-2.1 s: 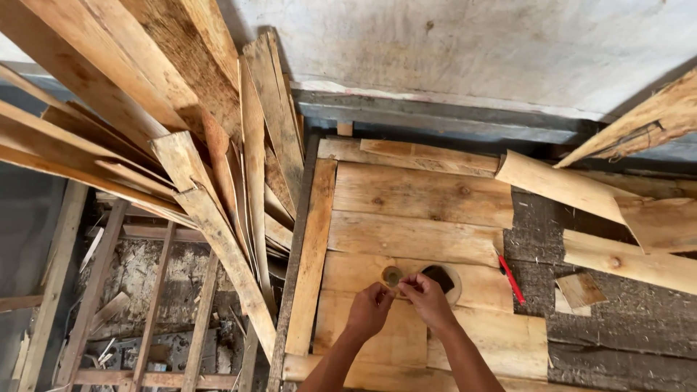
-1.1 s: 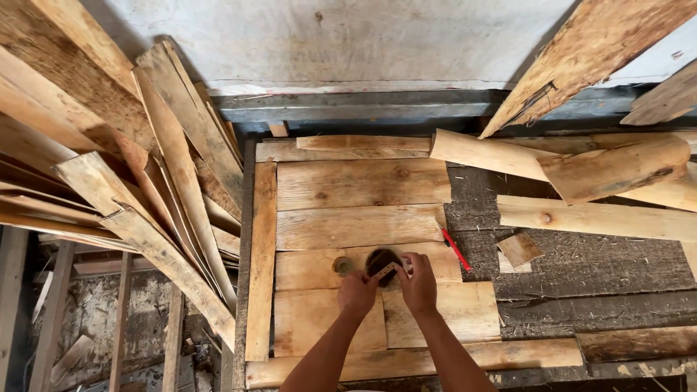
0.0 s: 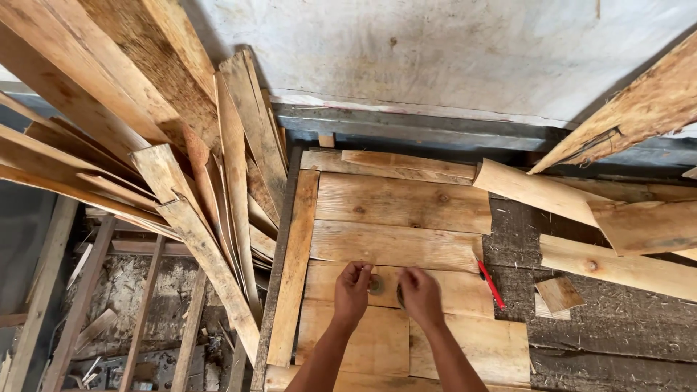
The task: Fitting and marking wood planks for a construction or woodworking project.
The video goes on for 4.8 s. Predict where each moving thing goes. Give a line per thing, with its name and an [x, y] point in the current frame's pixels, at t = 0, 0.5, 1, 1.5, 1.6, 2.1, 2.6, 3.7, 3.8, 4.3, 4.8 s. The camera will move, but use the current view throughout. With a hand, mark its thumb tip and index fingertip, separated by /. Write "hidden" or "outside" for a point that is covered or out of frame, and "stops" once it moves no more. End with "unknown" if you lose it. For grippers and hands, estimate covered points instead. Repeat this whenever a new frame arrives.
small strip of tan paper tape: [375, 269] [356, 241] [336, 186] [312, 169] [311, 170] [311, 167] [312, 165] [310, 160] [311, 161] [313, 159] hidden
left hand: [369, 265]/[373, 269] [351, 247]/[355, 249] [308, 190]/[304, 180] [310, 180]/[304, 167] [310, 179]/[304, 167] [309, 178]/[305, 166] [308, 176]/[301, 156] stops
right hand: [403, 269]/[403, 272] [361, 235]/[359, 235] [339, 185]/[340, 188] [315, 166]/[315, 168] [313, 165]/[313, 168] [313, 164]/[315, 164] [316, 165]/[322, 161] [315, 161]/[320, 155] [316, 161]/[322, 157] [316, 151]/[321, 151] [309, 152]/[320, 149]

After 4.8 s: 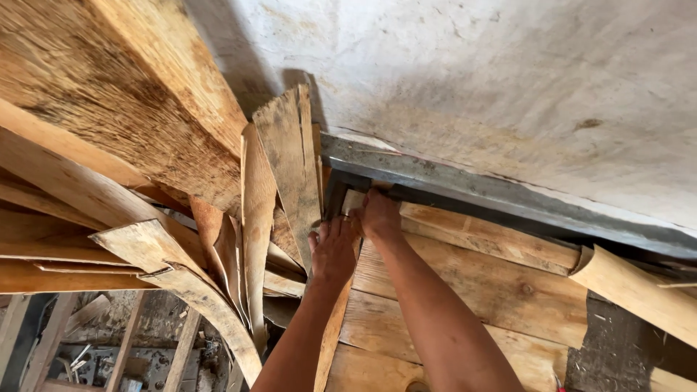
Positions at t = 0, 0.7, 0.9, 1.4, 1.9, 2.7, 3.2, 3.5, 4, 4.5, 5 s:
small strip of tan paper tape: hidden hidden hidden hidden hidden [360, 232] [359, 234] [362, 242] [366, 256] [371, 271] [363, 282]
left hand: [347, 246]/[348, 218] [349, 247]/[346, 214] [349, 247]/[347, 215] [347, 250]/[344, 213] [352, 247]/[346, 224] [371, 239]/[363, 247] [370, 240]/[367, 252] [370, 242]/[373, 250] [398, 255]/[391, 251] [393, 268]/[391, 272] [366, 285]/[367, 293]
right hand: [353, 214]/[368, 211] [351, 215]/[368, 208] [350, 216]/[369, 209] [355, 221]/[371, 210] [359, 221]/[369, 207] [354, 223]/[368, 204] [352, 226]/[366, 205] [353, 228]/[370, 203] [356, 229]/[373, 205] [354, 223]/[370, 205] [358, 218]/[367, 209]

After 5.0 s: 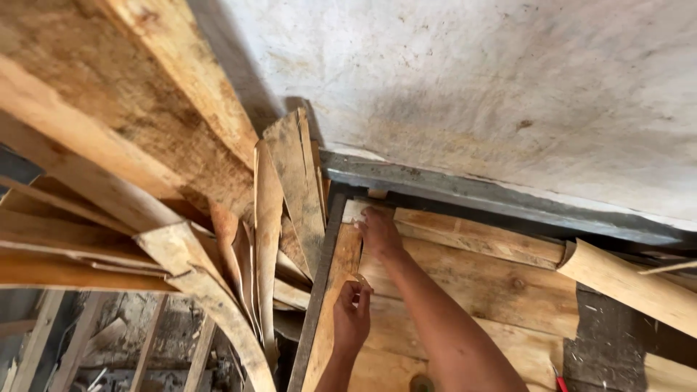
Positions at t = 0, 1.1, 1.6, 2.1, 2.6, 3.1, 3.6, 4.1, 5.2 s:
small strip of tan paper tape: [363, 282] [412, 380] outside outside outside outside outside outside outside
left hand: [366, 284]/[367, 293] outside outside/[320, 387] outside/[313, 382] outside/[315, 388] [299, 385]/[306, 372] outside outside outside
right hand: [356, 224]/[363, 215] outside outside outside outside outside outside outside outside/[504, 385]

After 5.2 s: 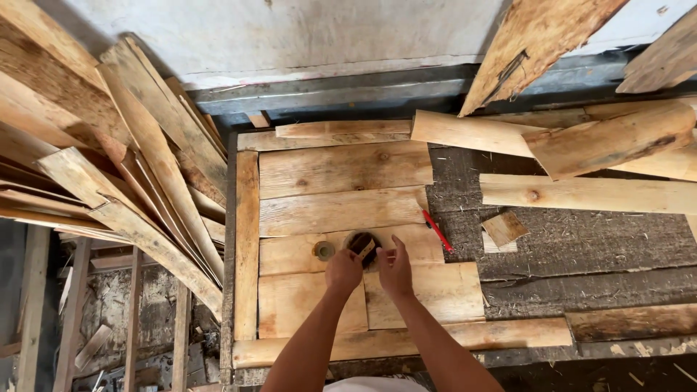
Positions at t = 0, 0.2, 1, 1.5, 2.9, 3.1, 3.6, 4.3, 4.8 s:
small strip of tan paper tape: [366, 250] [366, 249] [368, 246] [367, 244] [299, 294] [291, 292] [266, 322] [243, 321] [238, 318]
left hand: [360, 256]/[356, 258] [372, 240]/[371, 240] [363, 249]/[357, 252] [363, 250]/[357, 254] [290, 299]/[294, 301] [274, 310]/[277, 312] [224, 317]/[236, 300] [219, 326]/[231, 298] [218, 327]/[231, 298]
right hand: [379, 249]/[391, 236] [384, 243]/[393, 231] [363, 248]/[388, 232] [363, 246]/[387, 232] [305, 283]/[305, 287] [292, 289]/[294, 293] [266, 323]/[269, 323] [242, 322]/[246, 323] [242, 323]/[244, 320]

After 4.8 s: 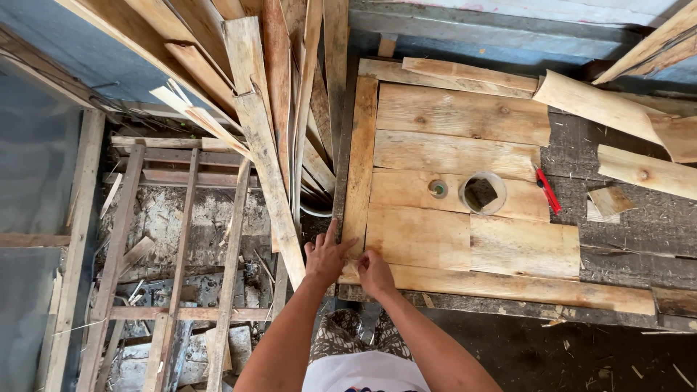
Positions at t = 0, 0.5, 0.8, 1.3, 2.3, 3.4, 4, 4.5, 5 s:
left hand: [343, 265]/[357, 239] [343, 262]/[357, 241] [345, 265]/[358, 240] [348, 261]/[360, 240] [345, 262]/[361, 242] [346, 261]/[363, 240] [348, 263]/[357, 239] [371, 278]/[355, 283] [372, 276]/[362, 282]
right hand: [360, 265]/[360, 262] [359, 264]/[358, 261] [360, 265]/[352, 260] [359, 264]/[351, 259] [352, 254]/[364, 248] stops

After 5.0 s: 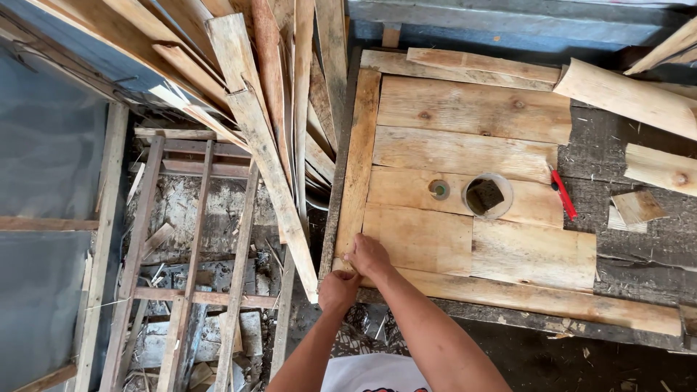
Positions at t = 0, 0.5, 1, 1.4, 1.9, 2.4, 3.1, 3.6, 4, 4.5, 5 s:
small strip of tan paper tape: [345, 267] [346, 269] [347, 269] [349, 266] [352, 262] [355, 258] [409, 261] [488, 217] [483, 218] [487, 214] [492, 210]
left hand: [361, 275]/[351, 280] [356, 276]/[351, 280] [361, 276]/[357, 280] [377, 284]/[371, 286] [346, 290]/[342, 289] [338, 280]/[337, 278] [383, 269]/[374, 264] [466, 250]/[463, 236] [471, 251]/[467, 241] [464, 255]/[459, 247] [483, 247]/[474, 234]
right hand: [345, 257]/[357, 249] [346, 264]/[361, 245] [346, 265]/[362, 249] [347, 267]/[364, 250] [350, 254]/[358, 250] [357, 254]/[357, 254] [409, 262]/[412, 262] [495, 219]/[493, 223] [484, 217]/[499, 222] [487, 222]/[508, 218] [497, 210]/[504, 215]

